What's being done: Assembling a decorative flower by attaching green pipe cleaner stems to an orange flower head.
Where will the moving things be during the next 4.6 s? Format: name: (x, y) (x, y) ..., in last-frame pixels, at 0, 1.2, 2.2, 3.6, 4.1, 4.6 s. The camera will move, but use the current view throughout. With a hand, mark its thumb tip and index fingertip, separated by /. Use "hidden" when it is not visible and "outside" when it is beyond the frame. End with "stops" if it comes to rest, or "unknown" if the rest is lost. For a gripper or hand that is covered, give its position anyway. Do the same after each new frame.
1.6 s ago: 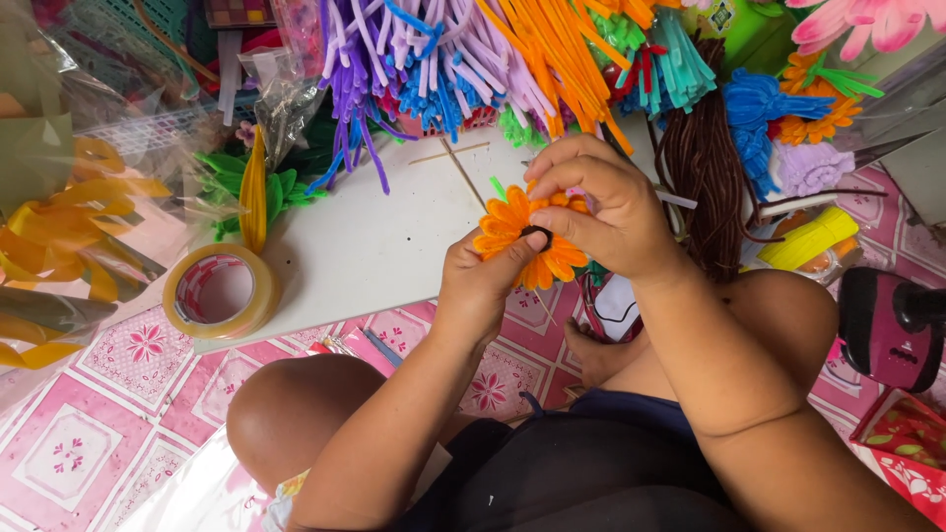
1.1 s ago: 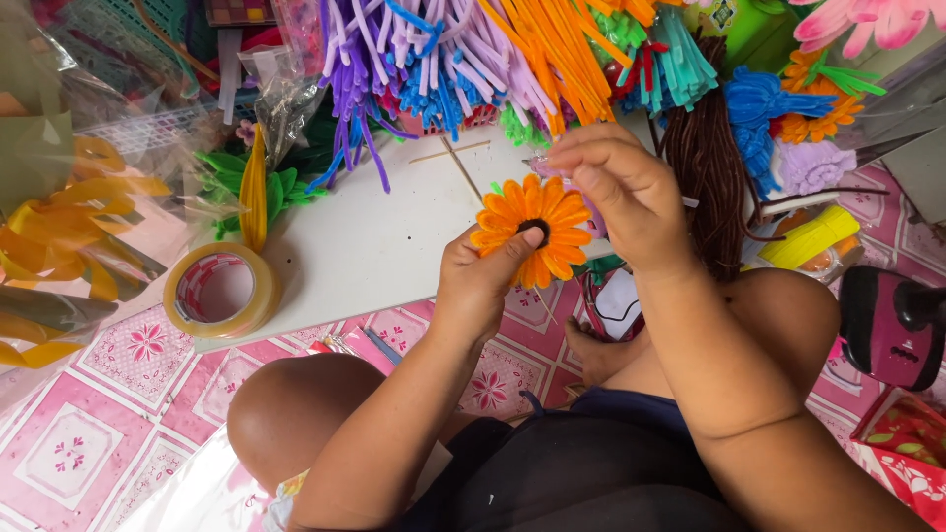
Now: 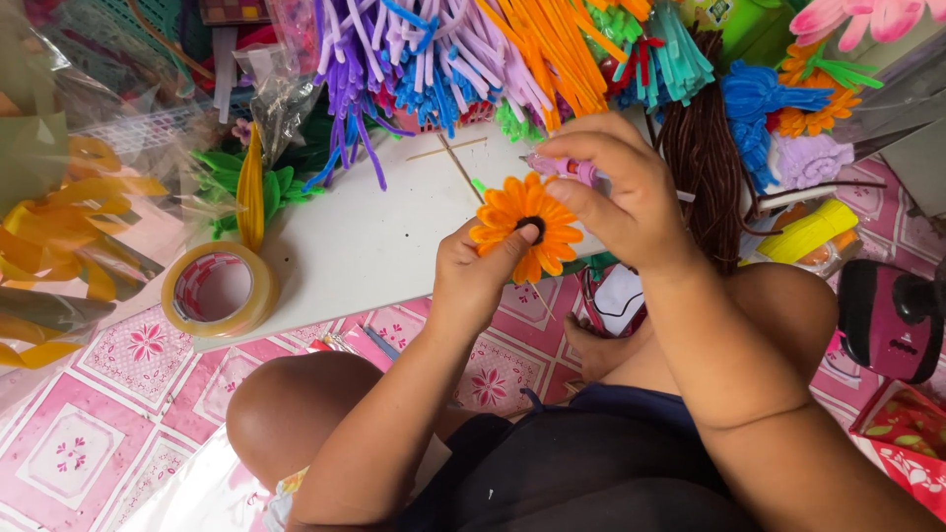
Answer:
orange pipe cleaner flower with green stem: (528, 229) (542, 258) (535, 238) (527, 233) (529, 235) (535, 245)
left hand: (530, 229)/(525, 219) (539, 257)/(542, 251) (537, 240)/(529, 226) (531, 230)/(526, 222) (532, 234)/(527, 226) (536, 242)/(533, 234)
right hand: (548, 185)/(541, 151) (526, 224)/(526, 219) (539, 205)/(541, 183) (551, 193)/(547, 177) (553, 189)/(548, 185) (541, 204)/(539, 198)

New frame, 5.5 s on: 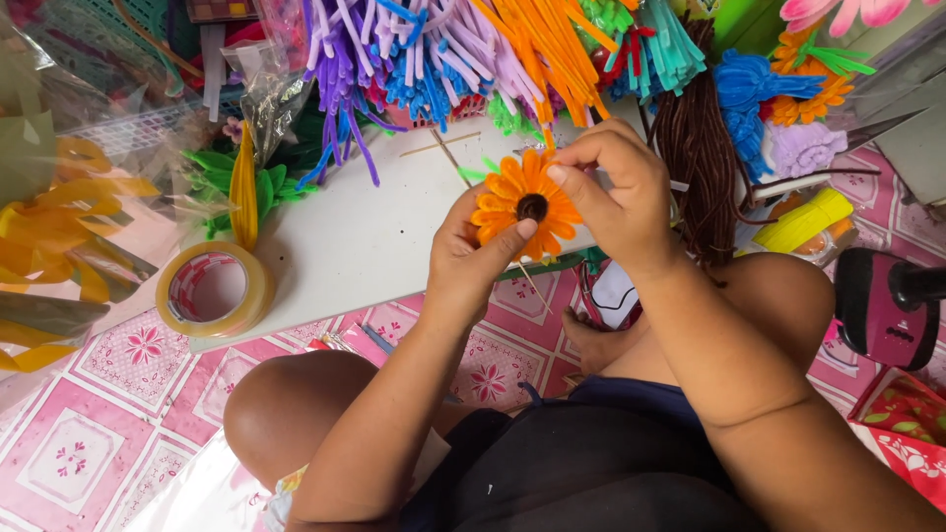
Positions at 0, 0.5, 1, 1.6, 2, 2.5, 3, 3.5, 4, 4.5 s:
orange pipe cleaner flower with green stem: (531, 208) (526, 222) (529, 227) (535, 234) (537, 239) (535, 224) (536, 233) (544, 240) (540, 237) (534, 224)
left hand: (532, 224)/(518, 199) (525, 223)/(515, 207) (524, 228)/(518, 213) (531, 234)/(528, 223) (530, 238)/(527, 227) (535, 225)/(525, 215) (537, 230)/(529, 220) (541, 237)/(536, 224) (539, 239)/(532, 221) (529, 226)/(522, 213)
right hand: (548, 167)/(550, 163) (533, 186)/(530, 164) (536, 186)/(536, 178) (532, 201)/(525, 180) (532, 199)/(530, 192) (551, 174)/(549, 161) (541, 189)/(540, 187) (533, 201)/(532, 184) (541, 189)/(542, 189) (535, 190)/(534, 169)

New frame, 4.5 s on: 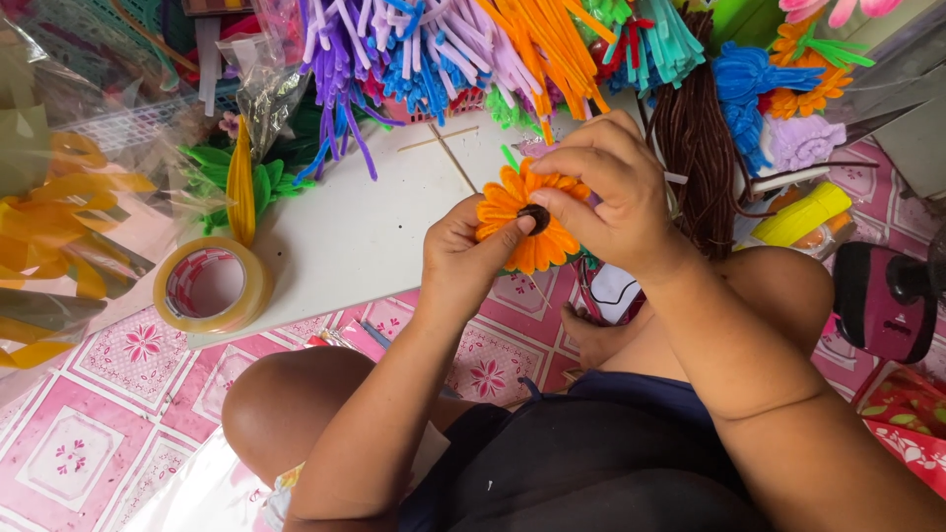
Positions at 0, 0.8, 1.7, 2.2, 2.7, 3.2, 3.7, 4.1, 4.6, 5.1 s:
orange pipe cleaner flower with green stem: (532, 219) (543, 238) (528, 220) (534, 227) (537, 238) (537, 250) (542, 253) (536, 250) (518, 224) (515, 214)
left hand: (527, 221)/(520, 208) (541, 237)/(538, 224) (530, 223)/(520, 207) (529, 230)/(523, 213) (537, 239)/(535, 220) (535, 248)/(539, 230) (538, 257)/(543, 242) (533, 251)/(536, 237) (481, 197)/(499, 206) (474, 194)/(473, 202)
right hand: (533, 185)/(532, 163) (535, 201)/(531, 189) (530, 185)/(528, 165) (531, 190)/(526, 173) (527, 199)/(521, 201) (517, 218)/(510, 216) (542, 192)/(523, 190) (525, 206)/(523, 216) (535, 214)/(521, 152) (534, 197)/(520, 140)

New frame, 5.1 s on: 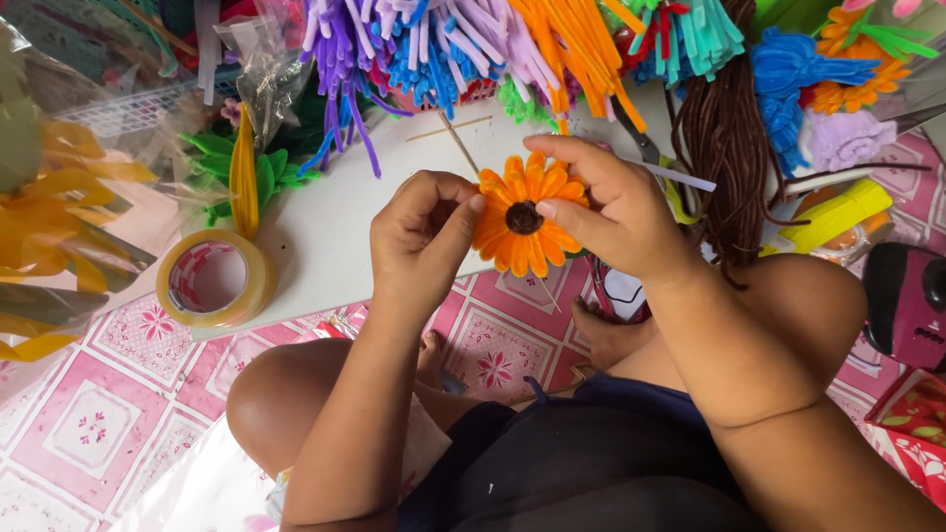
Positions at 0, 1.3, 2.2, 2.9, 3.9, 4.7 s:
orange pipe cleaner flower with green stem: (523, 217) (527, 197) (524, 186) (518, 221) (523, 198) (521, 228)
left hand: (480, 195)/(479, 203) (460, 189)/(460, 169) (482, 201)/(470, 232) (492, 203)/(496, 213) (508, 209)/(506, 226) (519, 224)/(507, 207)
right hand: (544, 200)/(532, 138) (553, 178)/(540, 130) (553, 171)/(551, 109) (537, 202)/(512, 148) (551, 200)/(551, 136) (662, 177)/(652, 200)

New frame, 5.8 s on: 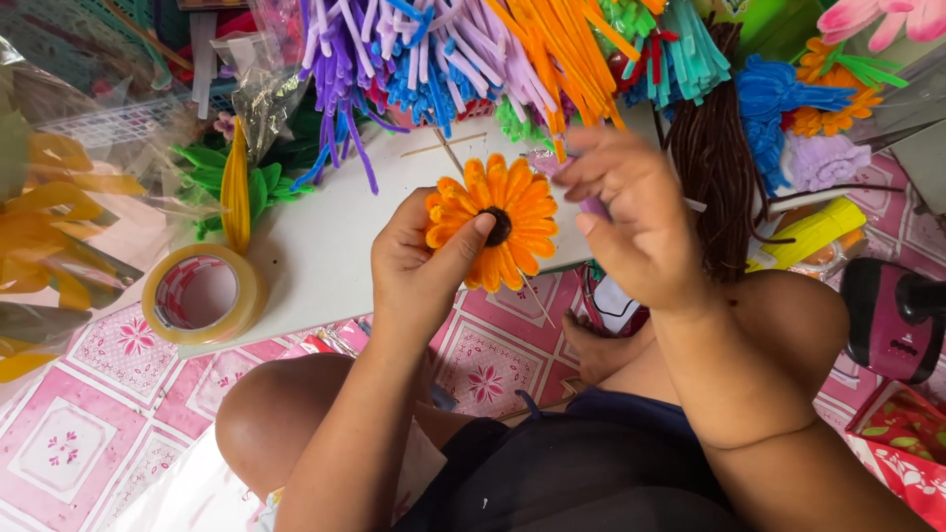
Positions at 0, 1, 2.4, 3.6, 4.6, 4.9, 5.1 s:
orange pipe cleaner flower with green stem: (494, 226) (491, 230) (551, 236) (549, 233) (544, 195) (535, 191) (531, 180)
left hand: (481, 222)/(466, 221) (478, 221)/(467, 207) (516, 204)/(511, 208) (534, 217)/(514, 188) (505, 192)/(497, 177) (514, 180)/(506, 152) (506, 173)/(505, 147)
right hand: (583, 214)/(595, 164) (556, 225)/(549, 215) (556, 218)/(559, 150) (559, 197)/(553, 174) (570, 199)/(584, 127) (615, 167)/(585, 134) (544, 197)/(545, 171)

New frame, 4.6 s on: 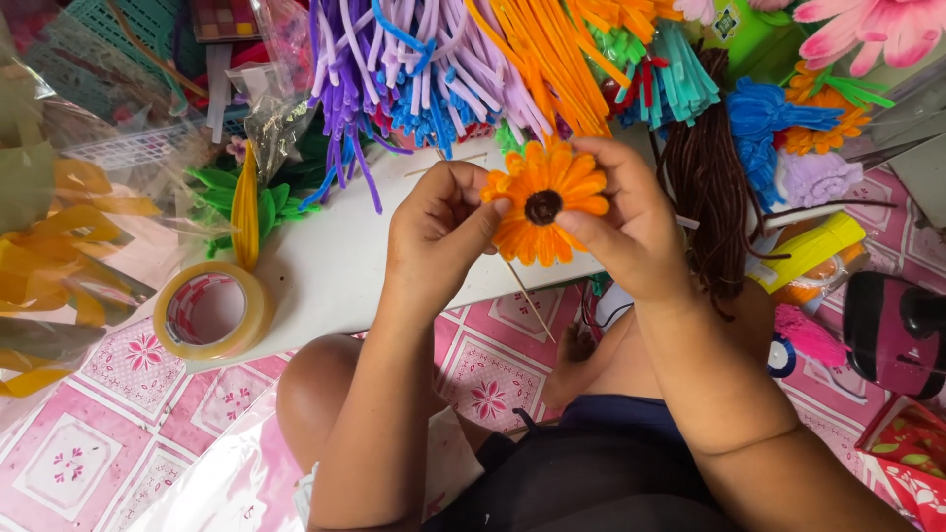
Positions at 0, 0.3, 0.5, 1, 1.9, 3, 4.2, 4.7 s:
orange pipe cleaner flower with green stem: (544, 205) (536, 202) (532, 192) (568, 215) (922, 113) (819, 74) stops
long wooden skewer: (516, 279) (516, 279) (516, 279) (516, 279) (516, 279) (516, 279) (465, 209) (413, 203)
left hand: (506, 203)/(499, 189) (514, 191)/(507, 165) (507, 185)/(506, 160) (511, 203)/(515, 171) (374, 176)/(385, 157) (376, 174)/(369, 183) (301, 163)/(311, 165) (303, 165)/(315, 168)
right hand: (569, 209)/(582, 140) (612, 179)/(583, 147) (544, 207)/(545, 183) (603, 209)/(601, 187) (877, 143)/(893, 125) (821, 215)/(813, 227) (516, 249)/(505, 218) (458, 230)/(446, 214)

